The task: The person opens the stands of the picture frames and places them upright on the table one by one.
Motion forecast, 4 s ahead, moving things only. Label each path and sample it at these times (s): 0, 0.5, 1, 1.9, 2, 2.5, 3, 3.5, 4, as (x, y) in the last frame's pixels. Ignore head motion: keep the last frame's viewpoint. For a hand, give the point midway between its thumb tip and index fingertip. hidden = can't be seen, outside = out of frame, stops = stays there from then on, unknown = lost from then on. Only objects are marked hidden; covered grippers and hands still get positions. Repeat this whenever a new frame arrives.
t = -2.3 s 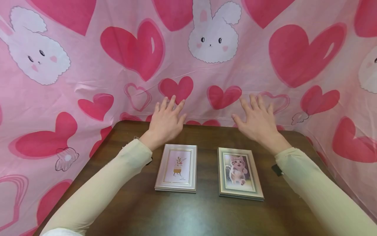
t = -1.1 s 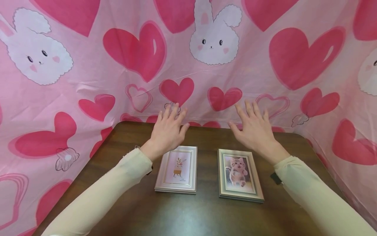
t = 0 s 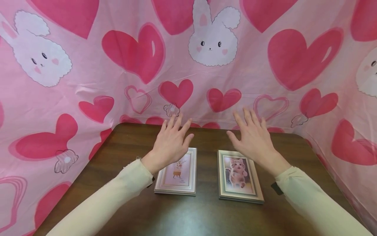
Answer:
left hand: (192, 128) (195, 132) (198, 137) (204, 146) (204, 147) (206, 150) (210, 154) (213, 159) (217, 163)
right hand: (232, 122) (234, 127) (235, 131) (239, 140) (239, 141) (241, 146) (243, 152) (246, 156) (249, 161)

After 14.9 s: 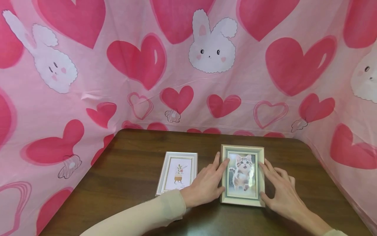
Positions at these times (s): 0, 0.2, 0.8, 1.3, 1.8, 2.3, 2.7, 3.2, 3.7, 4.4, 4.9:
left hand: (228, 174) (229, 175) (224, 170) (225, 169) (225, 169) (225, 169) (225, 169) (225, 170) (224, 168) (225, 173) (225, 175)
right hand: (262, 180) (261, 180) (262, 181) (263, 182) (265, 181) (267, 179) (269, 174) stops

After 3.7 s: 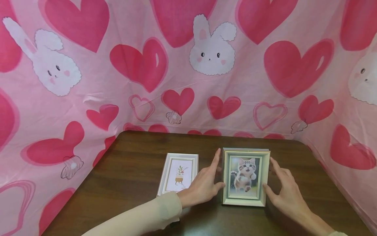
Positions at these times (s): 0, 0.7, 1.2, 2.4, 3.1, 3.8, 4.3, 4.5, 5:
picture frame with kitten photo: (244, 177) (245, 177) (245, 178) (245, 180) (246, 182) (248, 184) stops
left hand: (224, 168) (226, 173) (226, 175) (227, 180) (229, 187) (232, 192) (233, 195) (234, 196) (229, 189)

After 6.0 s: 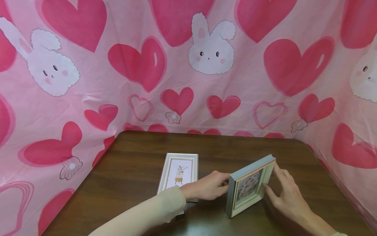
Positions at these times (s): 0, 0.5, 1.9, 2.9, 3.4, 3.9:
left hand: (239, 186) (238, 189) (240, 190) (239, 186) (240, 177) (240, 177)

